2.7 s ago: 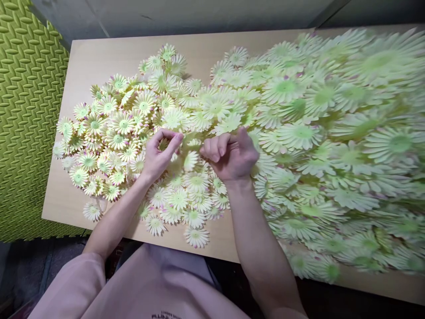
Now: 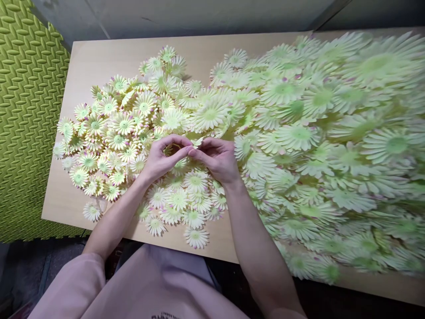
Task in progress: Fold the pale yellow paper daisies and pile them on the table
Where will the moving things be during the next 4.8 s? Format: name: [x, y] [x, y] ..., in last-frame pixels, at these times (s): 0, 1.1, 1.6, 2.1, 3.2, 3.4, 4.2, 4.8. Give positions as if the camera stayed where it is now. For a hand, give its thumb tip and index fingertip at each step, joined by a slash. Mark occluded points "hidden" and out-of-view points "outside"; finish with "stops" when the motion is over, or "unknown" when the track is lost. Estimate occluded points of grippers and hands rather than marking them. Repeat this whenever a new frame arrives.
pale yellow layered paper daisy: [197, 143] [193, 144] [189, 145] [199, 144] [195, 140] stops
left hand: [195, 150]/[192, 147] [185, 146]/[196, 139] [194, 154]/[192, 126] [195, 155]/[200, 143] [194, 148]/[193, 142] stops
right hand: [188, 155]/[193, 153] [206, 149]/[205, 154] [187, 160]/[193, 158] [195, 153]/[196, 152] [194, 149]/[191, 148] stops

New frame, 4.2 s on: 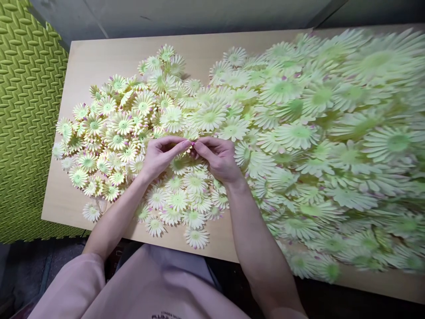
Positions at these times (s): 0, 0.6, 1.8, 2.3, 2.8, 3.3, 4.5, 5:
pale yellow layered paper daisy: [193, 139] [193, 140] [191, 142] [183, 139] [192, 136] [196, 138] [193, 138] [193, 136]
pale yellow paper daisy: hidden hidden hidden [197, 142] [235, 126] hidden hidden hidden
left hand: [192, 146]/[191, 143] [192, 146]/[191, 143] [191, 144]/[189, 147] [173, 131]/[176, 139] [185, 138]/[186, 140] [192, 145]/[195, 140] [191, 143]/[191, 142] [191, 143]/[191, 142]
right hand: [195, 146]/[191, 150] [195, 148]/[191, 149] [192, 150]/[192, 152] [210, 141]/[211, 147] [191, 151]/[194, 148] [192, 148]/[191, 145] [195, 145]/[189, 146] [192, 149]/[190, 145]

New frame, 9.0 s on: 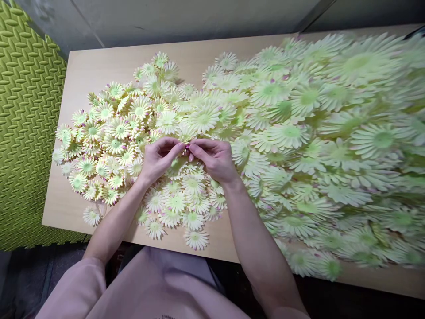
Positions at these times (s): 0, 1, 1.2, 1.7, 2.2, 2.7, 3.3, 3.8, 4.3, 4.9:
pale yellow layered paper daisy: [187, 144] [187, 144] [188, 144] [188, 143] [188, 139] [184, 142] [187, 147] [190, 140] [182, 138] [196, 141]
pale yellow paper daisy: hidden hidden hidden hidden hidden hidden hidden hidden [214, 142] [265, 154]
left hand: [187, 147]/[184, 147] [187, 148]/[184, 147] [188, 148]/[185, 147] [187, 148]/[185, 147] [189, 150]/[189, 146] [173, 138]/[175, 144] [183, 146]/[183, 144] [183, 147]/[185, 146] [171, 138]/[170, 140] [184, 149]/[186, 145]
right hand: [190, 148]/[186, 147] [189, 148]/[186, 148] [190, 147]/[187, 148] [190, 146]/[186, 148] [189, 147]/[187, 148] [196, 145]/[194, 148] [183, 161]/[186, 159] [186, 153]/[186, 157] [223, 137]/[223, 147] [182, 157]/[185, 153]

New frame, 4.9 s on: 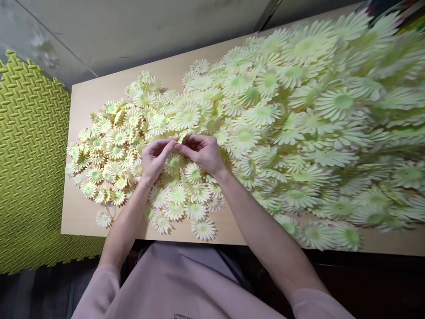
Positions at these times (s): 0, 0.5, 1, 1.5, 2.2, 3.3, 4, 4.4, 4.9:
pale yellow layered paper daisy: [183, 136] [181, 138] [176, 140] [213, 139] [183, 136] [180, 136] stops
left hand: [175, 145]/[176, 142] [175, 144]/[176, 144] [169, 140]/[170, 141] [159, 135]/[157, 140] [177, 144]/[177, 143] [176, 144]/[177, 137] stops
right hand: [174, 151]/[177, 148] [175, 151]/[181, 153] [180, 145]/[181, 148] [217, 124]/[219, 144] [175, 151]/[175, 144] [177, 148]/[171, 145] stops

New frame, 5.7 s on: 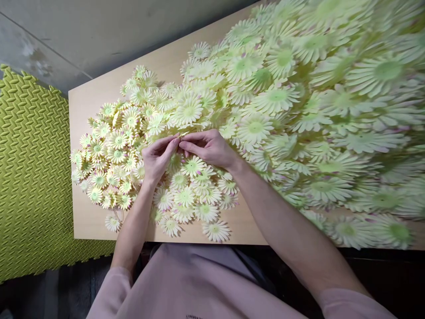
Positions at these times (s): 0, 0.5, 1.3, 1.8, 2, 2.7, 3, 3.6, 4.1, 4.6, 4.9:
pale yellow layered paper daisy: [181, 136] [181, 136] [196, 134] [186, 133] [186, 133] [186, 133] [186, 133] hidden hidden hidden hidden
left hand: [180, 143]/[179, 138] [179, 144]/[178, 137] [164, 138]/[166, 141] [163, 136]/[167, 128] [149, 159]/[148, 150] [149, 173]/[150, 156] [137, 176]/[141, 171] [165, 150]/[159, 144] [161, 150]/[157, 135] [183, 134]/[187, 123] [150, 134]/[155, 113]
right hand: [179, 148]/[174, 147] [179, 148]/[174, 147] [207, 127]/[208, 132] [218, 107]/[219, 133] [226, 103]/[220, 133] [221, 108]/[214, 134] [220, 106]/[213, 134] [178, 164]/[172, 141] [191, 130]/[190, 128] [191, 131]/[184, 119] [196, 125]/[204, 108]

